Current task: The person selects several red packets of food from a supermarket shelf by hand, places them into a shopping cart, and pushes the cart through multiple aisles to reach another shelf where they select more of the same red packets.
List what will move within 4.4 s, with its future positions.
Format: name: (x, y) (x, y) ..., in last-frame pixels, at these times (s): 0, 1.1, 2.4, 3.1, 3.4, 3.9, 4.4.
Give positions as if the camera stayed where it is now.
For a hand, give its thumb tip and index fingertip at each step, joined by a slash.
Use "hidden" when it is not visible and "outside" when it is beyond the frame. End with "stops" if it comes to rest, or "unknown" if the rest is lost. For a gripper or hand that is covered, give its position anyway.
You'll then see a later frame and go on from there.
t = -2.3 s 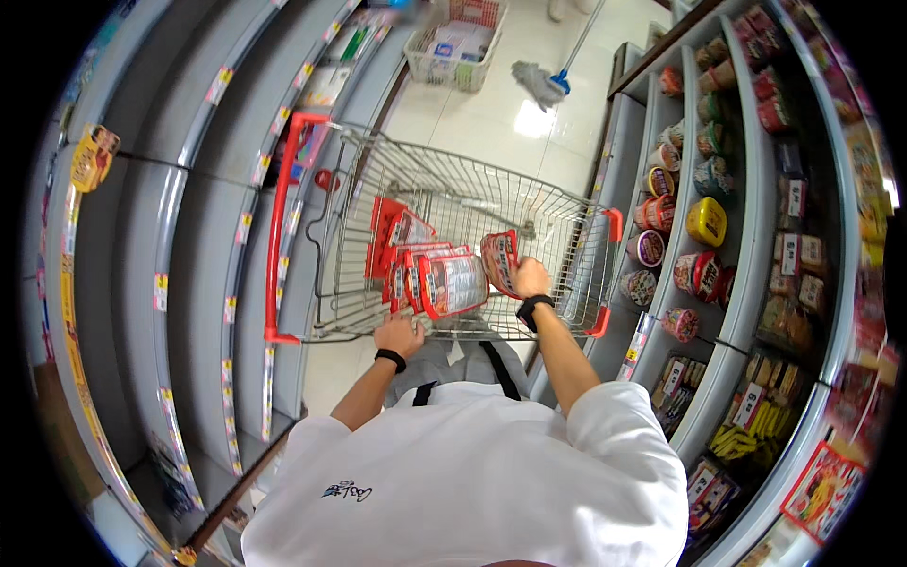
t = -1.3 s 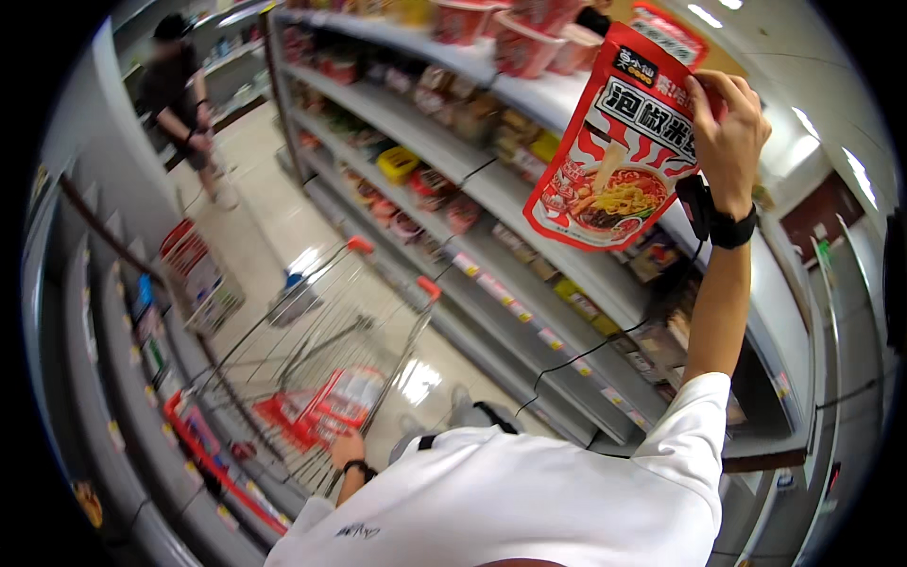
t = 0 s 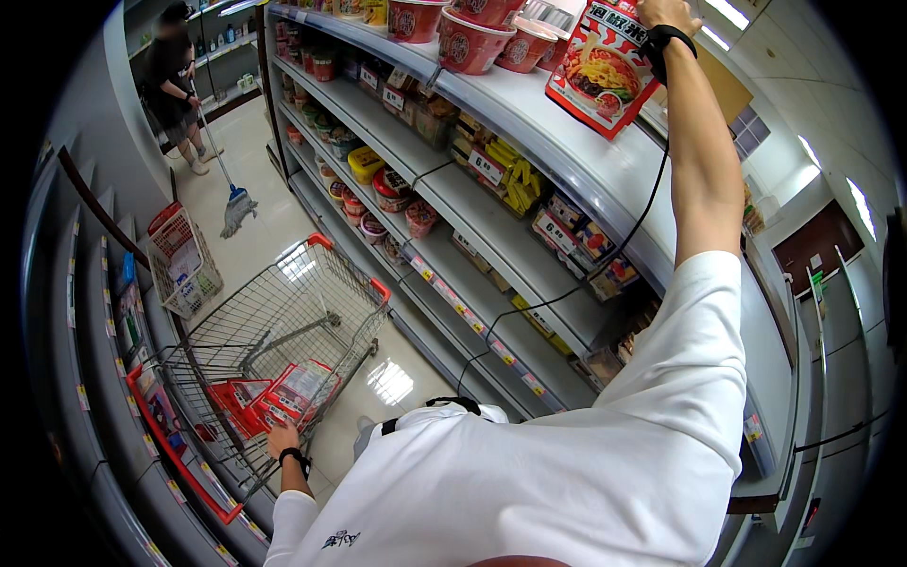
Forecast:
left hand: (286, 421)/(281, 430) (285, 424)/(282, 431) (289, 420)/(286, 430) (300, 415)/(298, 424) (304, 418)/(297, 424) (307, 424)/(303, 433) (308, 425)/(306, 436)
right hand: (651, 1)/(652, 4) outside outside (283, 253)/(288, 244) (261, 353)/(269, 346) (298, 416)/(303, 403) (307, 376)/(313, 371)

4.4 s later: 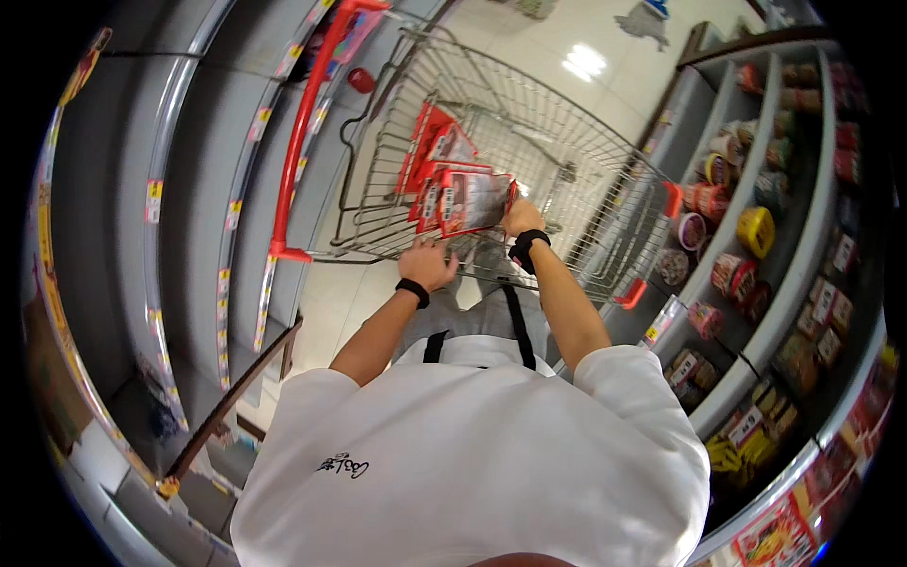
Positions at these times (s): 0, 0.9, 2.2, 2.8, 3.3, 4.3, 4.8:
red noodle packet: (510, 203) (753, 460) (781, 533) (779, 534) (783, 532) (779, 538) (769, 551)
left hand: (453, 257)/(438, 253) (450, 231)/(423, 226) (448, 222)/(428, 218) (450, 224)/(429, 220) (451, 225)/(429, 222) (450, 228)/(428, 225) (455, 235)/(432, 234)
right hand: (508, 216)/(515, 217) (754, 530)/(763, 530) unknown

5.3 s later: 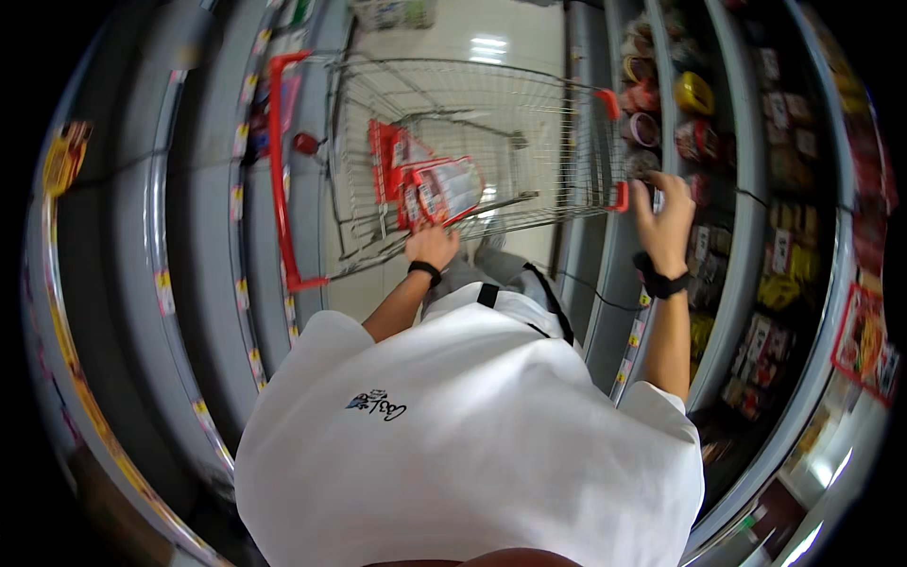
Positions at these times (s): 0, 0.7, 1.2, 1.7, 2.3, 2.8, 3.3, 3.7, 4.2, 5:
red noodle packet: (448, 190) (448, 183) (455, 179) (514, 140) (760, 245) (843, 379) (875, 390) (882, 336) (877, 323) (877, 330)
left hand: (452, 230)/(436, 232) (457, 245)/(441, 248) (454, 246)/(439, 250) (452, 231)/(438, 235) (453, 224)/(435, 217) (578, 213)/(568, 202) (511, 224)/(516, 206) (447, 231)/(436, 215) (431, 231)/(423, 220) (430, 232)/(422, 224)
right hand: (640, 184)/(651, 178) (418, 207)/(429, 200) (445, 194)/(453, 191) (540, 145)/(545, 147) (816, 272)/(822, 277) unknown

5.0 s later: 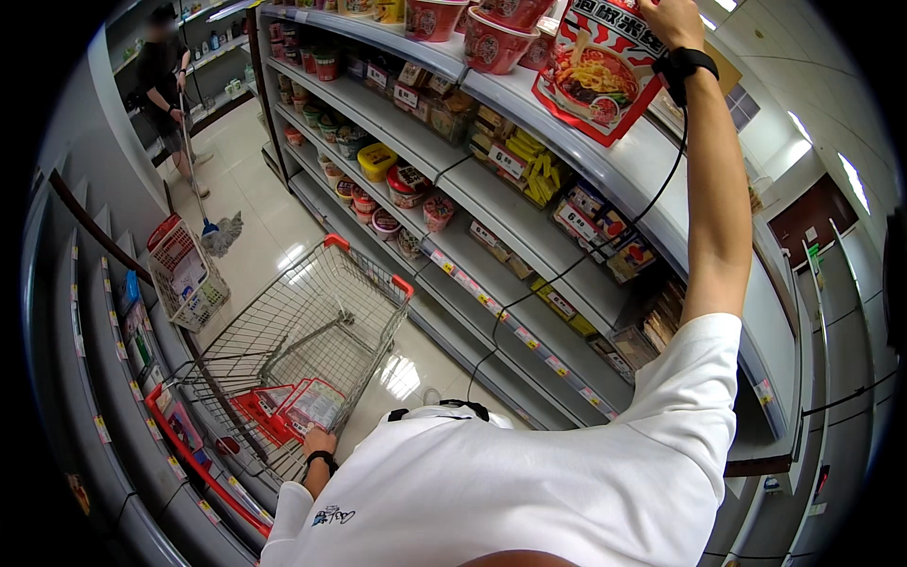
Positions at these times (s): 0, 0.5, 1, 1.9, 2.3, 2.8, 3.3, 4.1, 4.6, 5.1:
red noodle packet: (312, 407) (312, 407) (312, 407) (317, 402) (324, 385) (330, 280) (703, 203) (703, 123) (696, 124) (692, 122)
left hand: (329, 435)/(321, 435) (334, 433)/(325, 430) (333, 447)/(324, 445) (347, 451)/(335, 451) (350, 455)/(336, 453) (336, 448)/(311, 429) (355, 408)/(337, 399) (343, 403)/(331, 403) stops

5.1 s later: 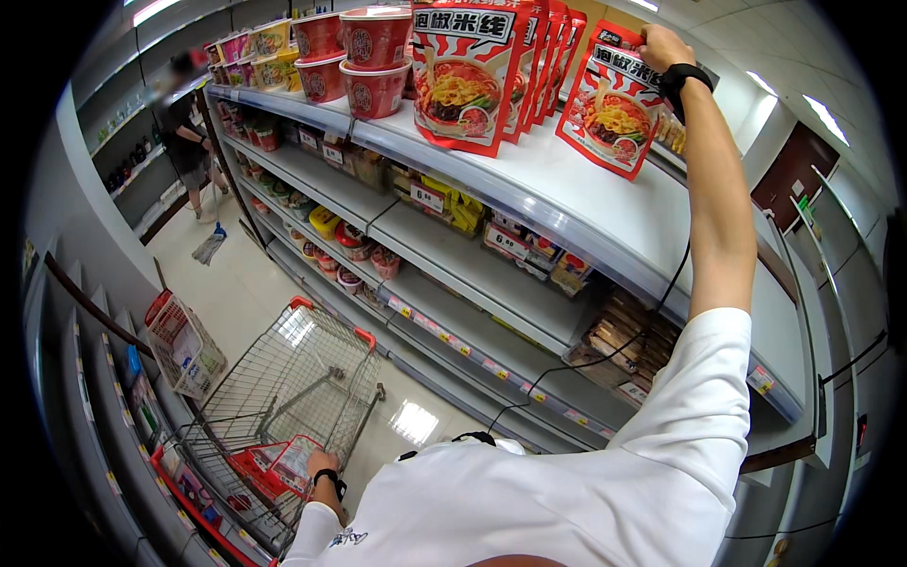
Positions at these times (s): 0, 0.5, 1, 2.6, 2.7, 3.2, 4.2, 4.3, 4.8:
red noodle packet: (296, 462) (296, 462) (296, 462) (285, 431) (282, 425) (368, 192) (620, 115) (617, 109) (614, 105)
left hand: (331, 455)/(323, 457) (332, 456)/(322, 459) (316, 485)/(308, 483) (325, 492)/(320, 498) (324, 491)/(318, 497) (310, 483)/(302, 489) stops
right hand: (646, 48)/(644, 39) (634, 49)/(646, 40) (346, 112)/(362, 87) (280, 422)/(287, 416) (275, 416)/(285, 408) (402, 147)/(400, 129) (667, 42)/(680, 42) (657, 45)/(671, 44) (660, 41)/(665, 39)

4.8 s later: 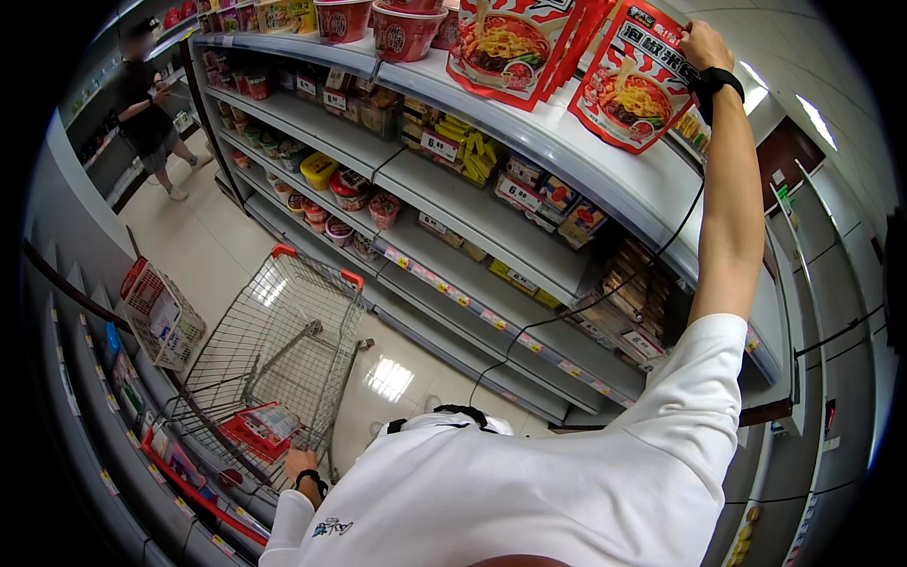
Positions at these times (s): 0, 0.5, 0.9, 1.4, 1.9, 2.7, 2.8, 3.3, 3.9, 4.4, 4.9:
red noodle packet: (269, 424) (269, 424) (269, 424) (269, 424) (267, 426) (276, 398) (269, 380) (349, 256) (693, 150) (643, 95) (633, 86)
left hand: (308, 451)/(298, 456) (307, 453)/(298, 457) (315, 451)/(305, 453) (321, 443)/(314, 449) (333, 447)/(326, 450) (334, 452)/(330, 459) (329, 451)/(326, 457) (318, 447)/(313, 449) (308, 445)/(299, 450) stops
right hand: (684, 31)/(688, 30) (681, 28)/(684, 26) outside (230, 275)/(238, 264) (260, 429)/(264, 417) (275, 392)/(281, 387) (272, 374)/(276, 370) (377, 218)/(384, 208) (774, 69)/(774, 66) (709, 34)/(714, 35) (684, 28)/(688, 23)

